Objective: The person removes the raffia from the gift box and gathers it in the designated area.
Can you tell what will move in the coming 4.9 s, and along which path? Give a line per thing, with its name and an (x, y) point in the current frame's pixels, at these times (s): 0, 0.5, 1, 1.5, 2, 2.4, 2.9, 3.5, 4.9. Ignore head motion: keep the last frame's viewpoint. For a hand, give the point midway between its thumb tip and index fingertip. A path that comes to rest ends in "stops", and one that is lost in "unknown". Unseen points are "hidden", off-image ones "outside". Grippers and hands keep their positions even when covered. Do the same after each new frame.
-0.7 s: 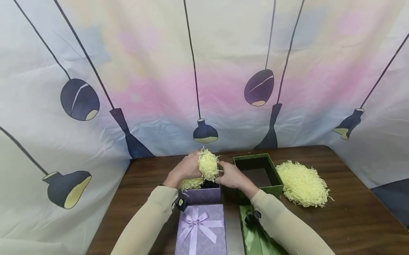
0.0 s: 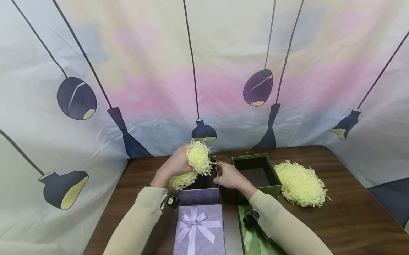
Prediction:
bunch of yellow shredded raffia: (194, 164) (178, 158) (168, 160) (161, 165) (158, 172) (159, 179) (160, 184) (162, 188) (162, 191)
left hand: (192, 160) (177, 152) (166, 154) (158, 160) (155, 168) (154, 175) (154, 180) (158, 187) (156, 192)

